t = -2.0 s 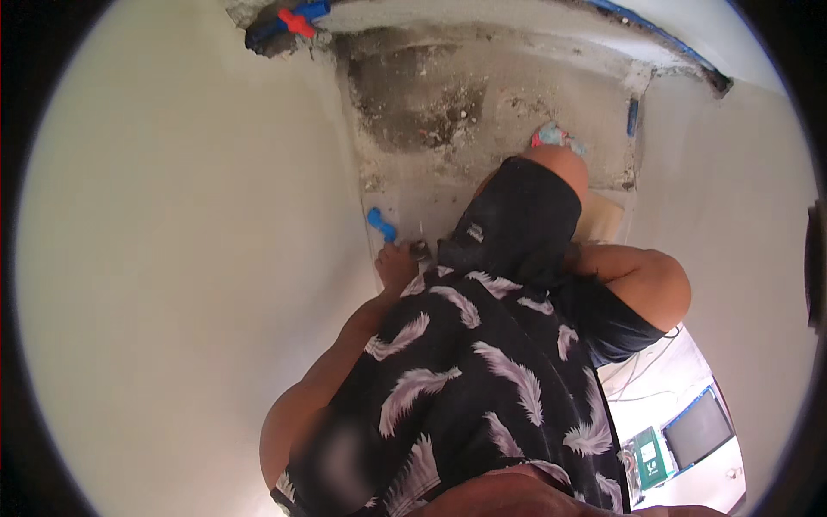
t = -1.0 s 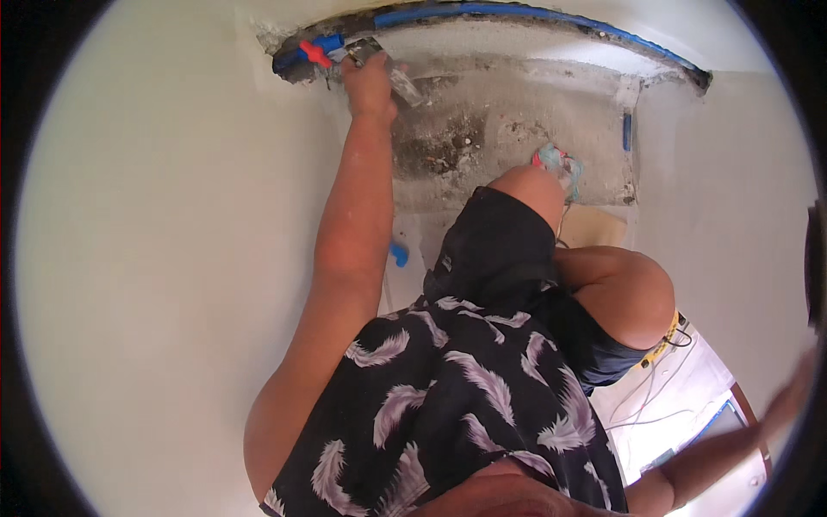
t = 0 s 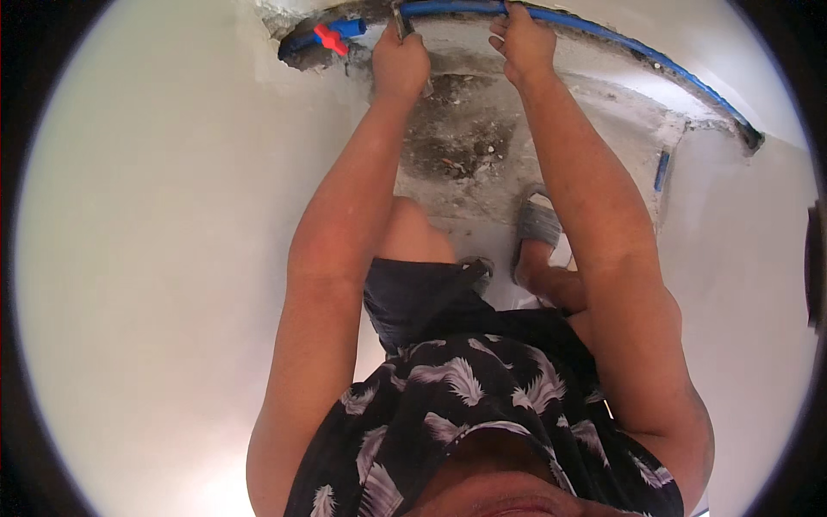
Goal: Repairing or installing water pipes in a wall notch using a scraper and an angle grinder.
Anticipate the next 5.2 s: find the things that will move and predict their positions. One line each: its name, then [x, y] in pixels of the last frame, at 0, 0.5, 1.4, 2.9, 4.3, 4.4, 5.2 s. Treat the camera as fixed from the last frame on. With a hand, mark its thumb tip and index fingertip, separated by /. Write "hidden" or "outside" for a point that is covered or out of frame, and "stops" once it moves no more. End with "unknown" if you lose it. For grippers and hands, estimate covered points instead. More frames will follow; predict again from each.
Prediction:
folded dark sandpaper sheet: [406, 32] [415, 21] [429, 40] [515, 72] [434, 29] [435, 30] [423, 16]
left hand: [411, 31]/[411, 26] [425, 25]/[424, 16] [396, 18]/[421, 10] [459, 35]/[462, 26] [515, 13]/[511, 15] [515, 12]/[511, 15] [515, 8]/[518, 23]
right hand: [509, 3]/[503, 12] [513, 4]/[503, 20] [527, 6]/[516, 15] [518, 78]/[515, 57] [425, 21]/[431, 28] [427, 21]/[432, 29] [417, 25]/[420, 27]

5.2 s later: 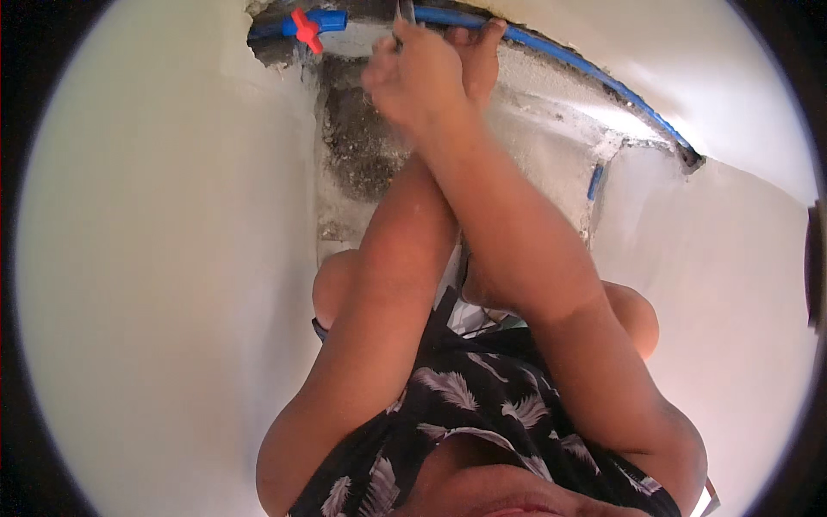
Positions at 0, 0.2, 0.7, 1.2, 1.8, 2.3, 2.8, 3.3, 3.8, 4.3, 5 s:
folded dark sandpaper sheet: [406, 18] [405, 24] [451, 76] [406, 39] [397, 23] [394, 38] [398, 34] [466, 78] [448, 34] [515, 100] [438, 42]
left hand: [495, 24]/[491, 40] [492, 21]/[489, 36] [496, 14]/[494, 25] [492, 18]/[491, 25] [488, 20]/[487, 24] [482, 25]/[483, 25] [478, 22]/[479, 19] [462, 37]/[470, 30] [455, 20]/[464, 13] [431, 12]/[430, 11] [387, 5]/[401, 5]
right hand: [397, 27]/[398, 30] [397, 26]/[395, 32] [448, 105]/[464, 57] [408, 39]/[398, 41] [380, 65]/[375, 68] [408, 43]/[404, 45] [384, 50]/[386, 48] [479, 77]/[465, 68] [430, 19]/[410, 30] [533, 107]/[533, 78] [434, 73]/[474, 24]

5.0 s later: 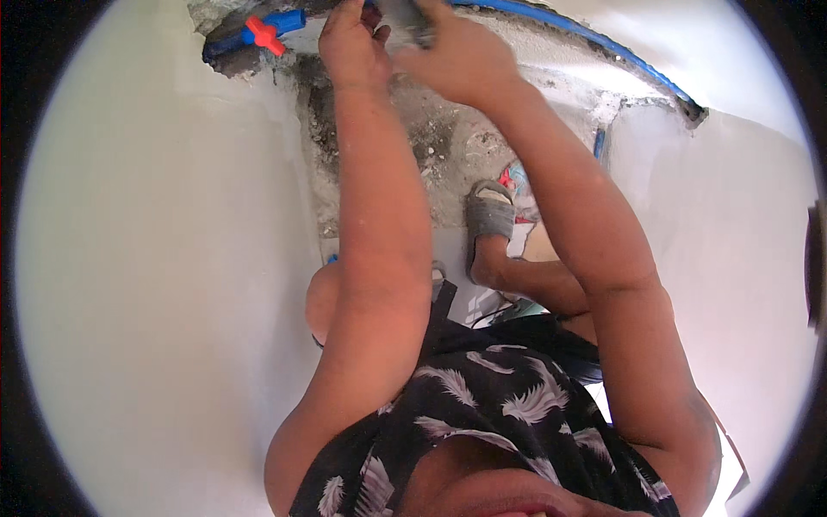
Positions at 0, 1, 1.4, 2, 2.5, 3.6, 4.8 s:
folded dark sandpaper sheet: [406, 22] [434, 89] [410, 27] [468, 86] [480, 109] [430, 30] [459, 43]
left hand: outside outside outside [356, 2]/outside outside/[429, 15] outside [339, 5]/[343, 1]
right hand: [405, 54]/outside [435, 73]/[409, 56] [463, 0]/[382, 1] [489, 113]/[468, 66] [470, 123]/[477, 89] [450, 8]/[405, 3] [469, 31]/[429, 18]

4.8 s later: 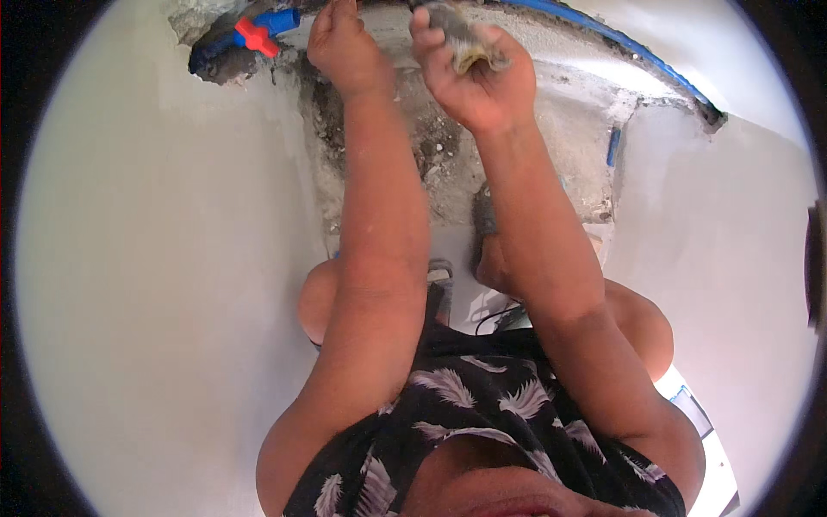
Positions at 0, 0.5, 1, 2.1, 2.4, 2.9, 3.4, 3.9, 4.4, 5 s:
folded dark sandpaper sheet: [463, 39] [472, 69] [346, 8] [583, 254] [583, 283] [566, 151] [362, 9] [370, 5] [398, 6] [416, 151]
left hand: outside [336, 2]/[349, 10] [286, 16]/outside outside outside [527, 129]/[516, 115] [323, 35]/[308, 22] [331, 27]/[318, 7] [353, 25]/[337, 11] [353, 105]/[357, 109]
right hand: [473, 25]/[430, 12] [472, 65]/[442, 43] [371, 29]/outside [575, 271]/[592, 253] [577, 285]/[576, 277] [528, 156]/[520, 140] outside outside outside [533, 155]/[532, 147]

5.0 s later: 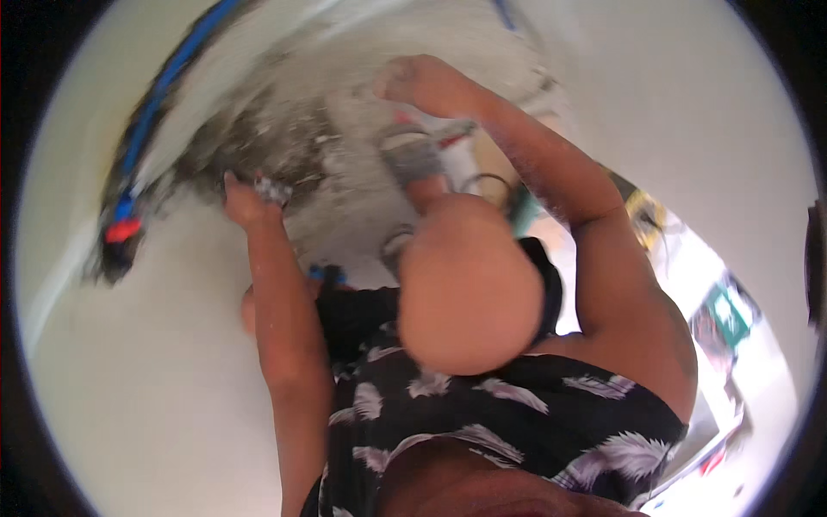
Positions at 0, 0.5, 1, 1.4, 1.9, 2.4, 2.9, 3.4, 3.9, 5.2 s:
folded dark sandpaper sheet: [266, 190] [359, 199] stops
green angle grinder: [522, 207] [535, 194] [518, 137] [200, 247] [206, 266] [215, 262] [204, 259] [204, 244] [195, 248] [190, 245]
left hand: [230, 170]/[240, 165] [267, 151]/[253, 158] [339, 140]/[338, 134] [308, 126]/[298, 101] [295, 209]/[274, 189] [321, 253]/[308, 229] [301, 234]/[241, 226] [300, 221]/[234, 214] [298, 219]/[239, 203] [291, 207]/[228, 198]
right hand: [387, 91]/[388, 81] [510, 231]/[524, 217] [517, 162]/[535, 130] [323, 144]/[305, 78] [226, 194]/[237, 175] [208, 181]/[227, 173] [206, 187]/[222, 177] [206, 178]/[222, 169] [195, 178]/[212, 167] [189, 175]/[206, 167]

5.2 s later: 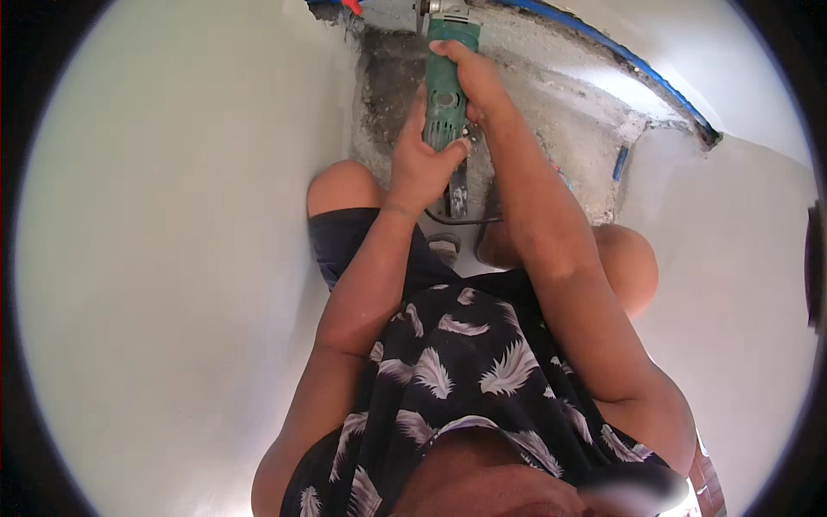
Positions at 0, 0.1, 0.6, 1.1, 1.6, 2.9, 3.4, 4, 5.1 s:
green angle grinder: [448, 71] [449, 72] [448, 71] [450, 71] [454, 72] [542, 141] [604, 182] [581, 228] [596, 214]
left hand: [458, 143]/[420, 89] [462, 141]/[422, 87] [463, 141]/[422, 85] [466, 143]/[424, 86] [473, 146]/[429, 89] outside outside outside [553, 256]/[568, 210]
right hand: [434, 45]/[432, 56] [432, 45]/[432, 56] [435, 44]/[434, 55] [434, 47]/[434, 57] [439, 46]/[438, 58] [539, 119]/[522, 123] [606, 173]/[589, 166] [594, 227]/[569, 216] [607, 209]/[589, 197]

